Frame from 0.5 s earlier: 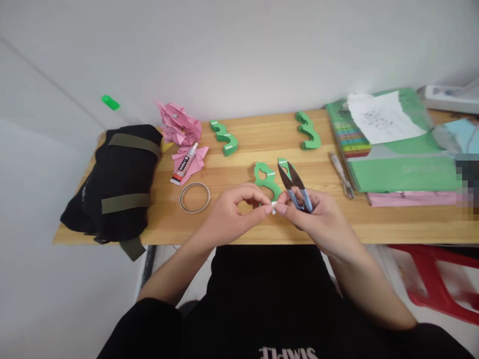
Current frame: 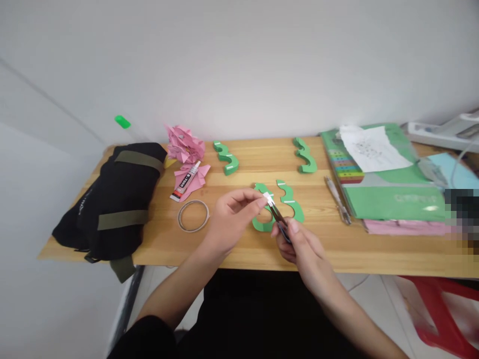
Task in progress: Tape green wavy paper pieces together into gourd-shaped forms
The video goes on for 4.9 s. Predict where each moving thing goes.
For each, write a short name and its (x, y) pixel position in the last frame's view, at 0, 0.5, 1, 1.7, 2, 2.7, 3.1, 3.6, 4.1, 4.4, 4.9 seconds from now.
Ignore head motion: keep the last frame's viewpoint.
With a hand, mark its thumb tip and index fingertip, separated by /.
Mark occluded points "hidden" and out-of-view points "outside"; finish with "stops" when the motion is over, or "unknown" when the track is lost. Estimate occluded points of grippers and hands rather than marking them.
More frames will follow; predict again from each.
blue-handled thread snips: (280, 219) (276, 209) (277, 210) (294, 240) (293, 247) (316, 216) (290, 206) (285, 208) (284, 210) (291, 207) (329, 207)
small white piece of tape: (269, 198) (269, 200) (271, 201) (277, 204) (275, 200) (265, 196) hidden hidden hidden hidden hidden
left hand: (267, 201)/(264, 202) (269, 202)/(268, 202) (274, 205)/(270, 208) (282, 225)/(277, 207) (279, 224)/(272, 204) (269, 222)/(269, 197) (270, 225)/(272, 187) (270, 224)/(272, 190) (269, 223)/(277, 197) (269, 224)/(280, 201) (268, 223)/(282, 202)
right hand: (289, 220)/(272, 238) (284, 211)/(275, 231) (284, 212)/(281, 236) (295, 248)/(294, 246) (286, 251)/(291, 244) (297, 218)/(298, 226) (281, 213)/(283, 221) (279, 215)/(280, 221) (278, 216)/(281, 223) (281, 215)/(289, 218) (323, 213)/(327, 203)

